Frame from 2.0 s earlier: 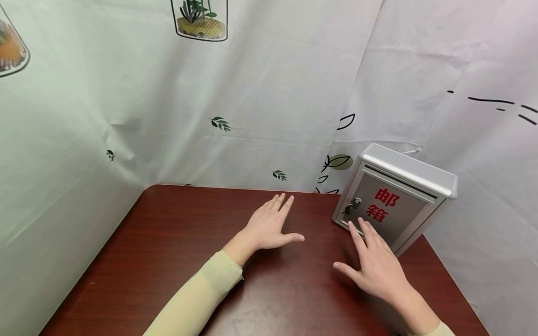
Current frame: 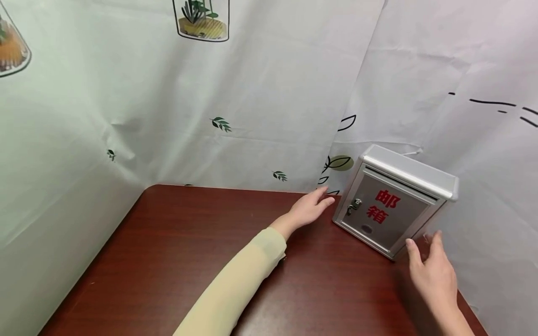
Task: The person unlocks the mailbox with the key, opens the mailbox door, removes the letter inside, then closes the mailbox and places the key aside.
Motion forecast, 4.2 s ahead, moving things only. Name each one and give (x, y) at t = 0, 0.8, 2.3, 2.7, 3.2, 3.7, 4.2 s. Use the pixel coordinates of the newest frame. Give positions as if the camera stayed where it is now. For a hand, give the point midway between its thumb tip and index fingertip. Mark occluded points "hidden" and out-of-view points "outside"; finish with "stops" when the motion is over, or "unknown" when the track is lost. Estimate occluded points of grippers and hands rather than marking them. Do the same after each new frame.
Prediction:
silver metal mailbox: (393, 203) (394, 202) (393, 203) (389, 203) (376, 202) (357, 199) (339, 195)
left hand: (331, 193) (345, 195) (346, 192) (343, 193) (329, 194) (312, 194) (293, 193)
right hand: (429, 236) (425, 233) (417, 241) (413, 242) (400, 233) (386, 222) (366, 216)

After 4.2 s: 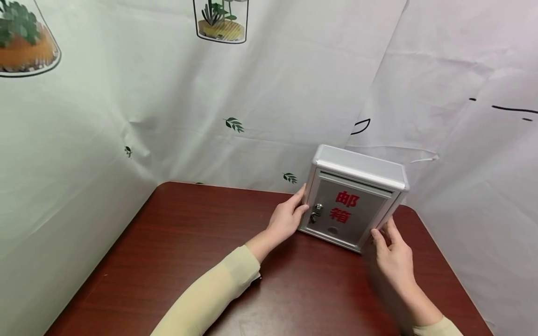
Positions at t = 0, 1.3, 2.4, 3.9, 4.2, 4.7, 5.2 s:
silver metal mailbox: (351, 199) (300, 193) (294, 194) stops
left hand: (305, 196) (255, 199) (250, 201) stops
right hand: (379, 222) (328, 211) (322, 212) (292, 223) (279, 223) (268, 220) (264, 220)

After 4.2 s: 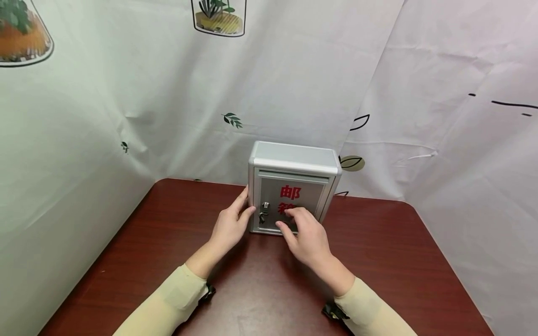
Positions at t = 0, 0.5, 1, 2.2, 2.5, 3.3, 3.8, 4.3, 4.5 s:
right hand: (278, 220) (266, 217) (262, 217) (260, 214) stops

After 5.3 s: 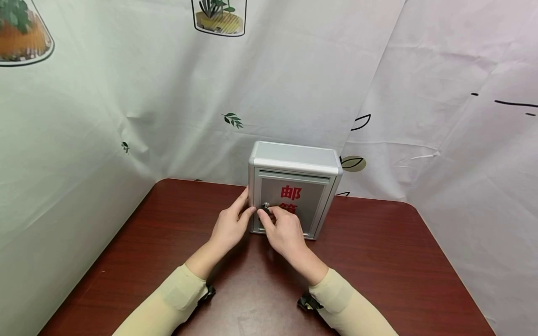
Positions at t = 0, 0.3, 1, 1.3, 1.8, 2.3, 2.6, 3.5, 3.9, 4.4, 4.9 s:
black-headed mailbox keys: (266, 211) (266, 211) (261, 215) (260, 216) (260, 221) (265, 234) (266, 238) (276, 251) (285, 258) (298, 266) (310, 272)
right hand: (258, 214) (256, 214) (254, 213) (254, 214) (254, 220) (259, 234) (260, 238) (270, 252) (280, 260) (292, 269) (304, 273)

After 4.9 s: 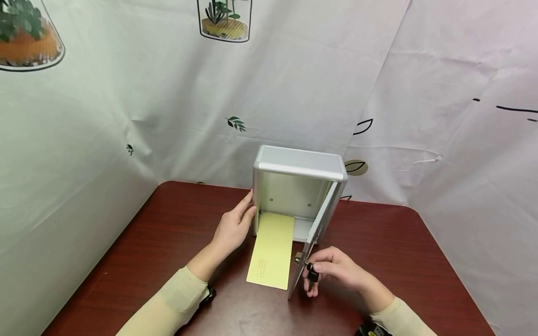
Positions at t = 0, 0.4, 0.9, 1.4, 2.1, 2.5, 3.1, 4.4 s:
black-headed mailbox keys: (313, 275) (322, 278) (331, 281) (341, 282) (347, 282) stops
left hand: (251, 199) (251, 199) (251, 199) (251, 199) (246, 214) (255, 240) (257, 243) (272, 247)
right hand: (307, 277) (316, 279) (326, 282) (337, 283) (340, 279) stops

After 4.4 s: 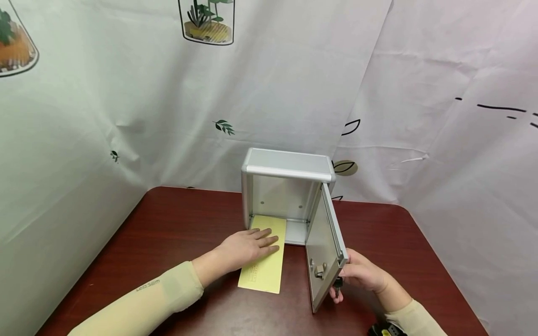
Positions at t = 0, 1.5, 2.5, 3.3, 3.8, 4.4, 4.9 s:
yellow envelope: (264, 254) (276, 252) (251, 223) (209, 198) (200, 203) (191, 210) (192, 221)
left hand: (263, 250) (264, 250) (243, 230) (203, 202) (191, 201) (180, 207) (177, 220)

